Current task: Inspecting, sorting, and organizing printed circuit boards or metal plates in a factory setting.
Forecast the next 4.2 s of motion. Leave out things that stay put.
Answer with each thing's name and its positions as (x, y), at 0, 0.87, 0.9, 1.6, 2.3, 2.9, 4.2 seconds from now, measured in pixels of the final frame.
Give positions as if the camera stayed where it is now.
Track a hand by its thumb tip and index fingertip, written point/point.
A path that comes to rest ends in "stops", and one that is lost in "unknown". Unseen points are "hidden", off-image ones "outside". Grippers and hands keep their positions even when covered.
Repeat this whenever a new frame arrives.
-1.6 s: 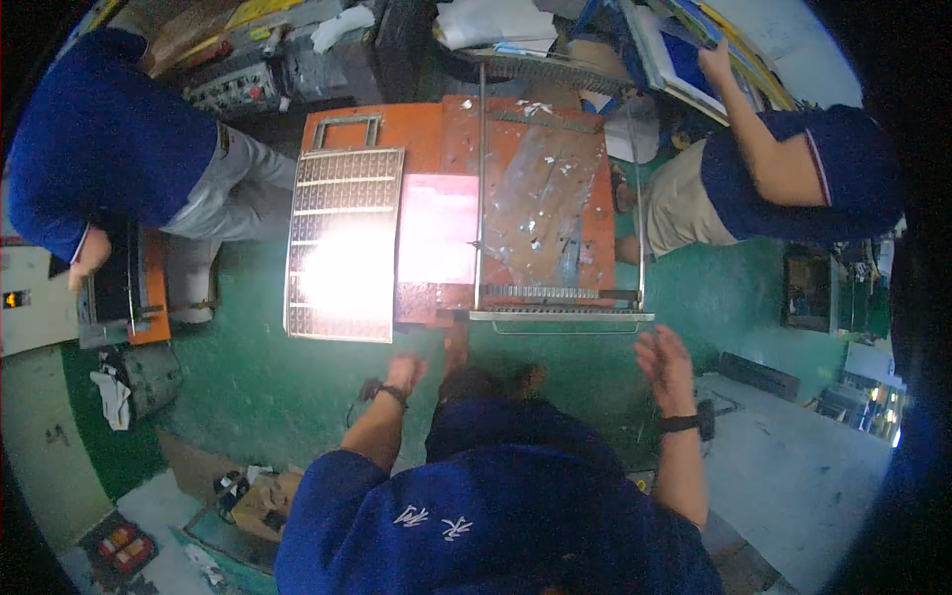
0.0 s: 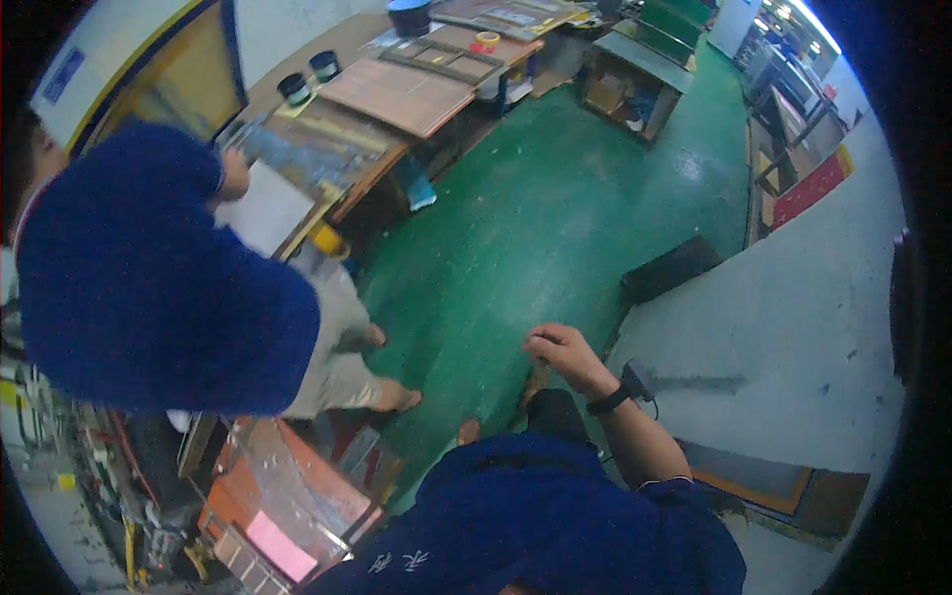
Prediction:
left hand: (404, 437)/(408, 440) (471, 246)/(465, 251) (477, 237)/(471, 241) (562, 165)/(561, 172) (581, 142)/(575, 145) (657, 119)/(653, 123) (721, 85)/(721, 88)
right hand: (535, 342)/(528, 344) (624, 122)/(618, 125) (629, 118)/(623, 121) (658, 89)/(656, 91) (653, 72)/(650, 75) (734, 102)/(732, 103) (753, 81)/(751, 82)

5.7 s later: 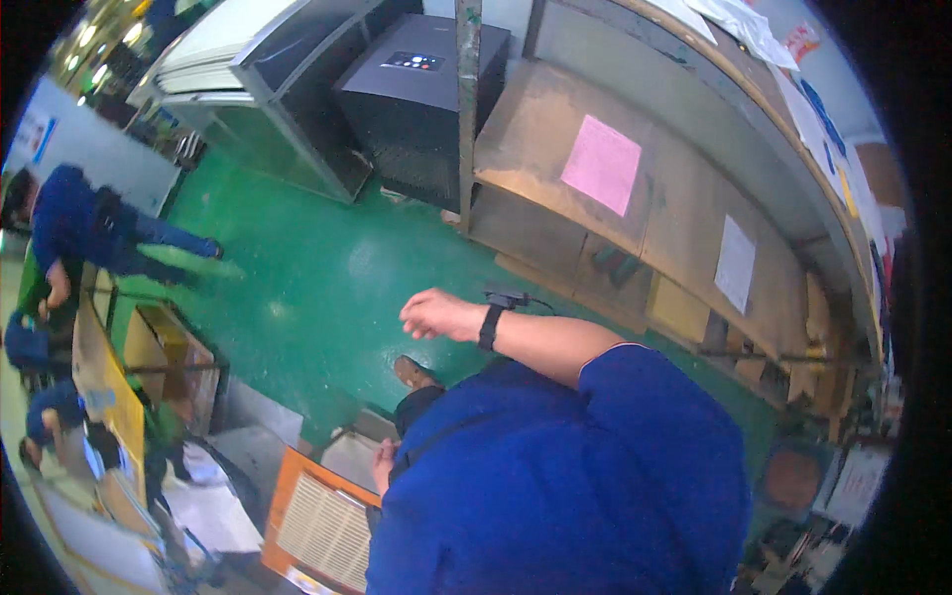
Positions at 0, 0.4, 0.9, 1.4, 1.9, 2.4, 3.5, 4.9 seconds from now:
left hand: (387, 444)/(388, 442) (242, 358)/(246, 358) (225, 330)/(236, 336) (181, 301)/(185, 303) (140, 237)/(144, 238) (144, 231)/(148, 234) (156, 97)/(159, 99) (186, 48)/(185, 51)
right hand: (403, 315)/(403, 321) (359, 245)/(359, 250) (198, 183)/(200, 190) (144, 196)/(145, 201) (128, 161)/(128, 165) (113, 163)/(113, 166) (169, 65)/(169, 67) outside

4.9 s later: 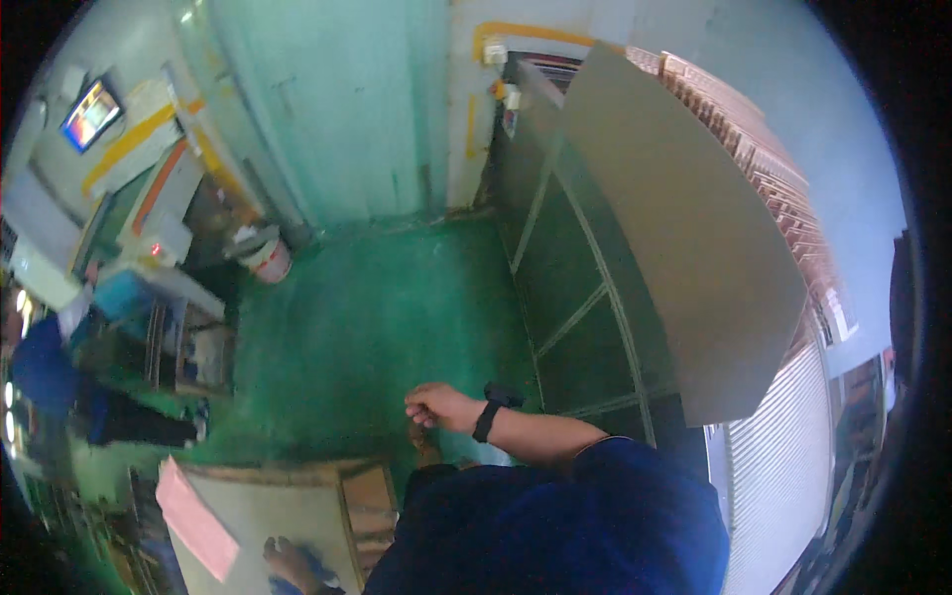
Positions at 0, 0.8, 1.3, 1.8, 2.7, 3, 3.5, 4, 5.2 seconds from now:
blue and white work glove: (321, 582) (321, 582) (321, 582) (321, 582) (321, 582) (321, 582) (321, 582) (325, 578) (282, 570)
left hand: (274, 534)/(267, 532) (383, 240)/(384, 237) (427, 154)/(430, 160) (487, 148)/(491, 153) (550, 325)/(548, 333) (548, 361)/(544, 368) (511, 475)/(508, 479) (466, 548)/(466, 547) outside/(463, 594)
right hand: (408, 397)/(408, 402) (477, 245)/(473, 250) (494, 197)/(490, 200) (522, 221)/(518, 224) (456, 400)/(458, 399) (415, 426)/(417, 423) (314, 536)/(317, 535) (301, 549)/(302, 542) (312, 558)/(296, 569)

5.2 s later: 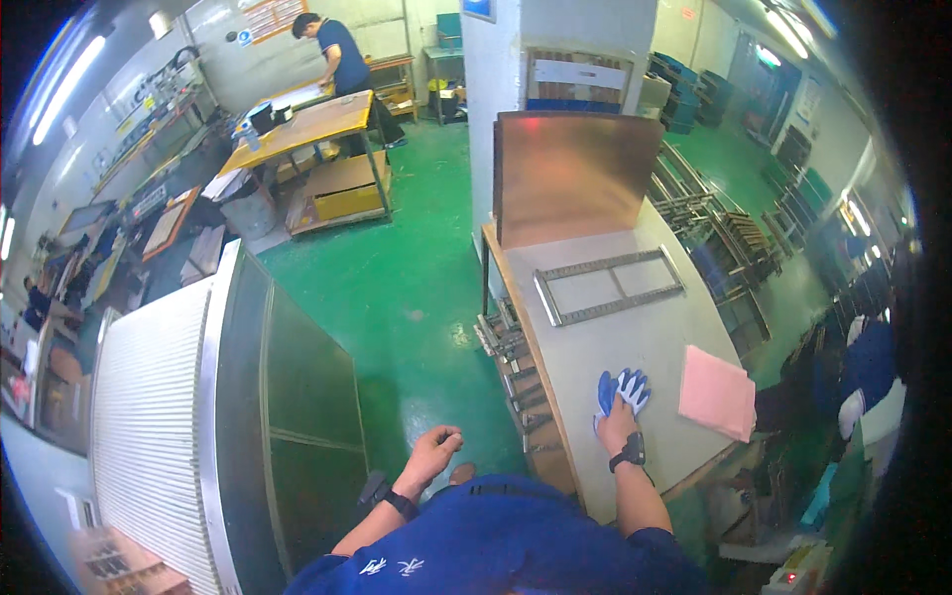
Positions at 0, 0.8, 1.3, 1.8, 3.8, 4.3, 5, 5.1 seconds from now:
blue and white work glove: (632, 393) (632, 393) (631, 397) (634, 396) (441, 427) (470, 417) (421, 406) (439, 419)
blue and white work glove: (607, 394) (612, 400) (609, 401) (614, 397) (453, 409) (484, 400) (500, 467) (490, 479)
left hand: (458, 438)/(459, 435) (436, 429)/(439, 426) (425, 425)/(427, 422) (419, 429)/(422, 428) (467, 475)/(455, 452) (481, 452)/(471, 430) (422, 413)/(427, 411) (437, 429)/(436, 426)
right hand: (606, 417)/(619, 395) (622, 418)/(627, 394) (617, 425)/(625, 388) (621, 414)/(629, 388) (467, 430)/(463, 406) (490, 423)/(486, 397) (481, 427)/(479, 425) (450, 440)/(462, 439)

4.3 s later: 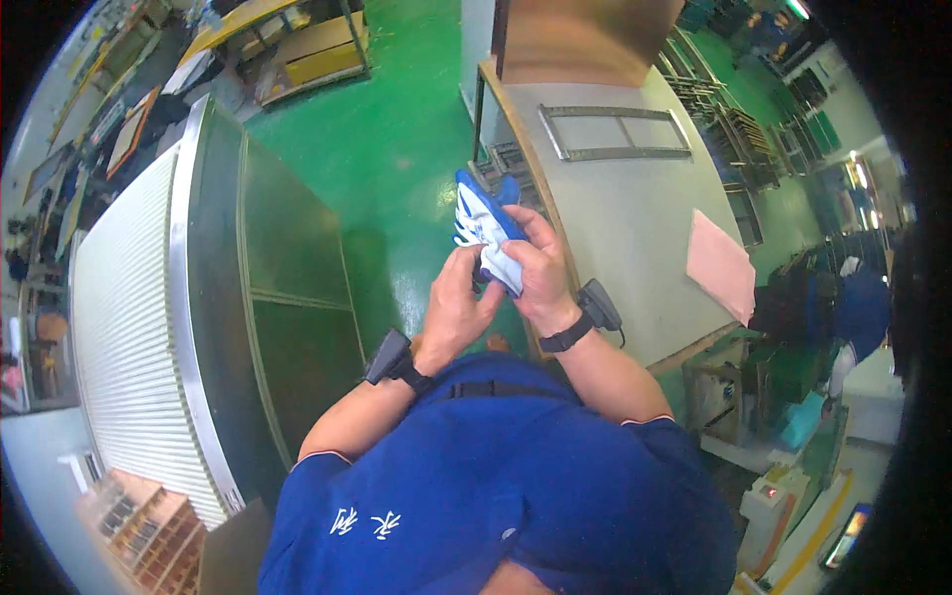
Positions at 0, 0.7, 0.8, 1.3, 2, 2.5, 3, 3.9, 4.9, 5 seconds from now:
blue and white work glove: (485, 235) (424, 230) (445, 244) (466, 235) (494, 223) (492, 262) (479, 264) (472, 240) (441, 265) (453, 282)
blue and white work glove: (506, 208) (518, 297) (505, 312) (505, 312) (477, 313) (484, 323) (473, 336) (487, 289) (482, 286) (520, 280)
left hand: (498, 278)/(486, 251) (425, 237)/(430, 237) (443, 256)/(441, 255) (492, 265)/(493, 260) (478, 254)/(504, 225) (492, 288)/(501, 276) (501, 274)/(513, 251) (480, 204)/(484, 193) (482, 229)/(500, 230) (497, 272)/(505, 268)
right hand: (510, 240)/(503, 211) (495, 250)/(491, 250) (460, 266)/(471, 268) (477, 270)/(475, 268) (479, 287)/(491, 293) (478, 288)/(496, 291) (467, 315)/(469, 312) (493, 277)/(503, 276) (489, 271)/(489, 273) (514, 239)/(508, 240)

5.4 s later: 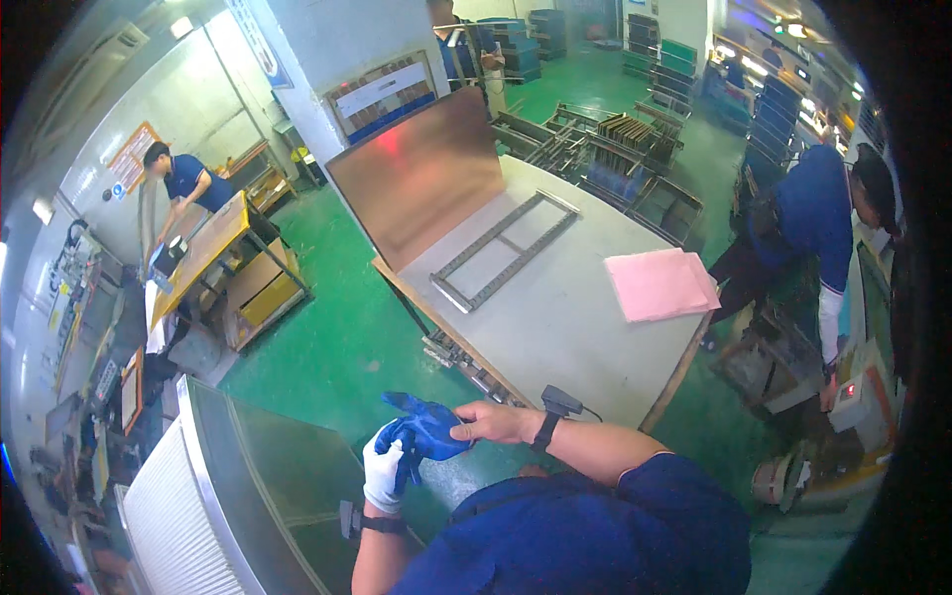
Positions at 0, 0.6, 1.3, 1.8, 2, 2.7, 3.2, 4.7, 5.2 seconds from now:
blue and white work glove: (384, 466) (336, 459) (308, 420) (291, 391) (265, 382) (253, 382) (248, 396) (277, 377) (282, 372)
blue and white work glove: (430, 427) (375, 407) (349, 382) (320, 354) (288, 346) (259, 342) (254, 337) (253, 344) (258, 347)
left hand: (406, 433)/(410, 422) (346, 421)/(354, 407) (326, 389)/(338, 388) (304, 366)/(311, 358) (274, 358)/(282, 351) (254, 356)/(264, 354) (246, 375)/(237, 378) (281, 356)/(278, 352) (289, 349)/(284, 351)
right hand: (450, 429)/(439, 426) (417, 357)/(394, 377) (375, 346)/(361, 346) (325, 325)/(321, 333) (297, 313)/(295, 324) (253, 318)/(257, 324) (258, 330)/(258, 331) (264, 339)/(253, 344) (251, 360)/(238, 357)

